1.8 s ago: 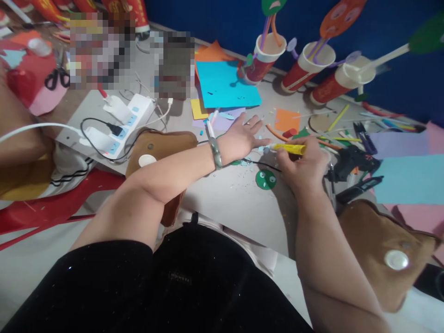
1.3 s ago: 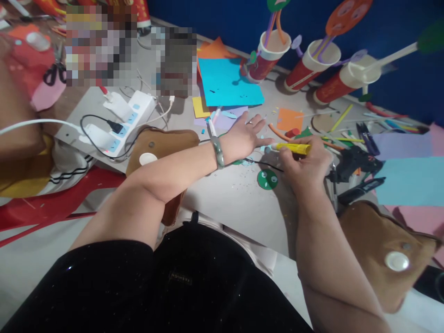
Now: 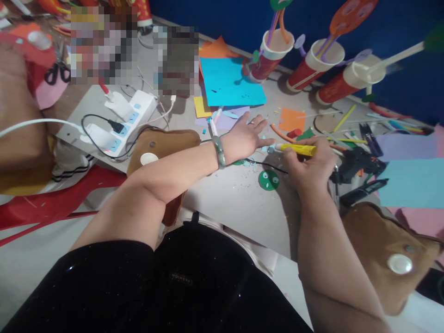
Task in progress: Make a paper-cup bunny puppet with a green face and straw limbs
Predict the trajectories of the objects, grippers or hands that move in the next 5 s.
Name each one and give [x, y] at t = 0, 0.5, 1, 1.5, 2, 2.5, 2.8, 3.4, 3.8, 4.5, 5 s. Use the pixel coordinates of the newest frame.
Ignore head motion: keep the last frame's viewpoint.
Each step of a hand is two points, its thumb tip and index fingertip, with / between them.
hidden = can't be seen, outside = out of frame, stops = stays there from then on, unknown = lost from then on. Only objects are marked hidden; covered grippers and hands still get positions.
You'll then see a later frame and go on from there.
yellow glue tube: [296, 149] [290, 149] [283, 150] [280, 151] [293, 146] [287, 148] [283, 148] [293, 147] [283, 149] [283, 148] [301, 148]
left hand: [251, 147]/[271, 140] [254, 150]/[271, 140] [246, 139]/[272, 140] [248, 144]/[271, 141] [240, 139]/[271, 140] [240, 140]/[271, 142] [243, 144]/[270, 141] [242, 145]/[269, 141] [243, 142]/[269, 142] [245, 144]/[269, 144] [241, 143]/[270, 141]
right hand: [283, 149]/[296, 148] [279, 150]/[290, 149] [272, 151]/[280, 149] [270, 154]/[280, 151] [284, 146]/[290, 143] [276, 149]/[284, 148] [273, 148]/[280, 148] [284, 146]/[291, 147] [274, 149]/[281, 150] [275, 148]/[283, 148] [290, 148]/[296, 149]

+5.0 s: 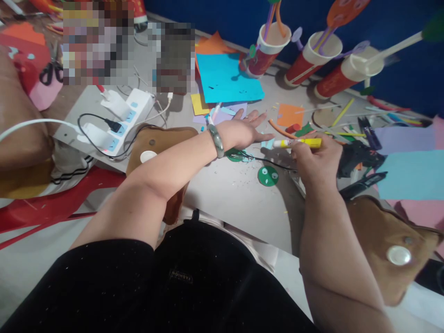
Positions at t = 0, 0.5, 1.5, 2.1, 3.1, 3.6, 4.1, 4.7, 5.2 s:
yellow glue tube: [300, 143] [281, 148] [285, 143] [290, 144] outside [404, 117] [360, 107] [356, 115] [356, 115]
left hand: [240, 140]/[269, 138] [241, 145]/[268, 138] [239, 136]/[269, 138] [244, 142]/[269, 137] [255, 134]/[271, 135] [255, 134]/[270, 135] [259, 121]/[268, 120] [258, 121]/[270, 119] [258, 122]/[270, 116]
right hand: [289, 144]/[295, 144] [275, 147]/[282, 147] [273, 143]/[282, 146] [282, 146]/[291, 146] outside [362, 129]/[377, 142] [328, 118]/[335, 121] [277, 137]/[271, 135] [284, 138]/[279, 137]

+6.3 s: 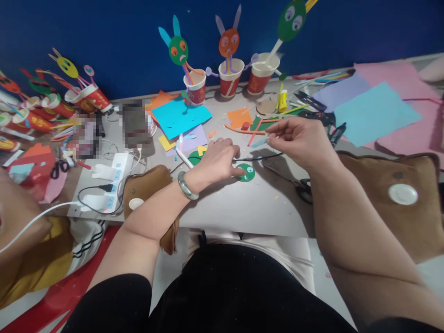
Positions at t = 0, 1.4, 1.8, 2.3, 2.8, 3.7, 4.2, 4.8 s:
green paper bunny face: [245, 172] [245, 171] [247, 156] [246, 157] [246, 159] [246, 161] [245, 160] [243, 155]
left hand: [243, 171]/[236, 161] [242, 175]/[244, 164] [249, 158]/[250, 158] [250, 157]/[248, 157] [252, 158]/[247, 161] [252, 159]/[245, 163] [250, 158]/[246, 161] [249, 154]/[243, 157]
right hand: [264, 140]/[266, 135] [266, 144]/[270, 137] [264, 142]/[266, 140] [258, 144]/[262, 143] [253, 148]/[259, 146] [250, 150]/[255, 144] [245, 157]/[253, 140] [251, 139]/[259, 138]

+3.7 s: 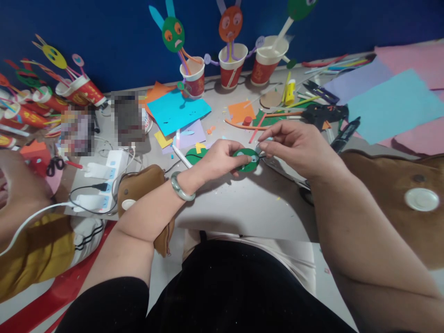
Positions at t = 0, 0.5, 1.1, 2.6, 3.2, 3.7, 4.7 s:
green paper bunny face: [246, 160] [245, 159] [243, 153] [209, 109] [228, 121] [253, 157] [250, 169]
light blue paper ear: [261, 146] [262, 143] [259, 138] [212, 83] [233, 95] [271, 139] [270, 158]
light blue paper ear: hidden hidden hidden hidden [251, 121] [263, 122] [250, 143]
left hand: [253, 158]/[246, 162] [251, 157]/[247, 160] [250, 152]/[243, 156] [209, 108]/[211, 106] [230, 119]/[226, 118] [264, 159]/[250, 156] [249, 167]/[245, 148]
right hand: [251, 148]/[257, 142] [245, 155]/[255, 137] [253, 136]/[262, 135] [227, 137]/[230, 136] [248, 127]/[254, 127] [249, 127]/[265, 116] [232, 148]/[255, 148]

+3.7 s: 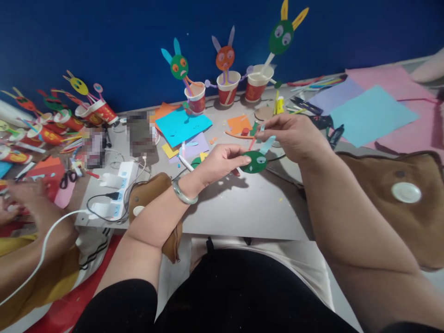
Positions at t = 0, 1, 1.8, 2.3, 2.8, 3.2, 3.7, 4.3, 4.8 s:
green paper bunny face: [253, 162] [251, 173] [250, 174] [248, 167] [243, 152] stops
light blue paper ear: [267, 145] [268, 163] [267, 163] [263, 155] [252, 135] [249, 131] stops
light blue paper ear: [259, 132] [249, 150] [248, 151] [244, 147] [232, 135] stops
left hand: [263, 162]/[251, 161] [251, 171]/[246, 154] [250, 169]/[245, 154] [249, 162]/[241, 150] [248, 146]/[228, 146] [247, 143]/[227, 146] [243, 143]/[230, 145] [244, 142]/[231, 148] [247, 139]/[233, 148]
right hand: [247, 137]/[261, 127] [235, 155]/[254, 154] [236, 158]/[253, 153] [250, 115]/[246, 141] [256, 103]/[248, 133] [235, 147]/[246, 143] [234, 145]/[248, 147] stops

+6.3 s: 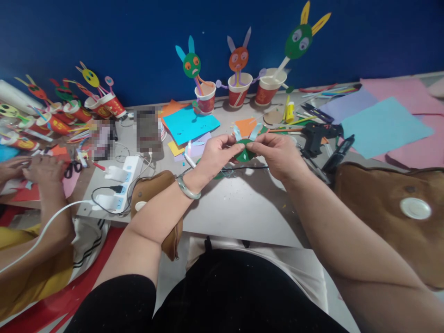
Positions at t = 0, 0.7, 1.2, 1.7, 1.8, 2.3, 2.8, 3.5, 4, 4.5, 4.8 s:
green paper bunny face: [245, 151] [243, 149] [245, 146] [238, 150] [237, 150] [239, 144] [235, 146] [236, 143] [238, 142] [256, 127] [258, 126]
light blue paper ear: [255, 132] [255, 130] [258, 128] [247, 132] [245, 132] [248, 125] [242, 127] [244, 125] [246, 124] [271, 108] [275, 108]
light blue paper ear: [237, 133] [235, 130] [240, 128] [230, 133] [228, 132] [231, 124] [226, 129] [227, 126] [230, 125] [253, 105] [257, 103]
left hand: [246, 143]/[237, 147] [251, 140]/[238, 146] [237, 136]/[239, 142] [247, 137]/[236, 145] [247, 135]/[235, 143] [245, 126]/[236, 140] [242, 131]/[227, 142] [240, 130]/[227, 140] [234, 134]/[229, 139] [213, 104]/[211, 119] [197, 101]/[193, 130]
right hand: [240, 145]/[251, 149] [241, 140]/[253, 144] [244, 138]/[255, 142] [239, 139]/[247, 146] [238, 139]/[246, 148] [239, 146]/[249, 152] [240, 148]/[249, 153] [238, 147]/[249, 152] [240, 146]/[249, 151] [256, 133]/[265, 138] [260, 133]/[267, 136]

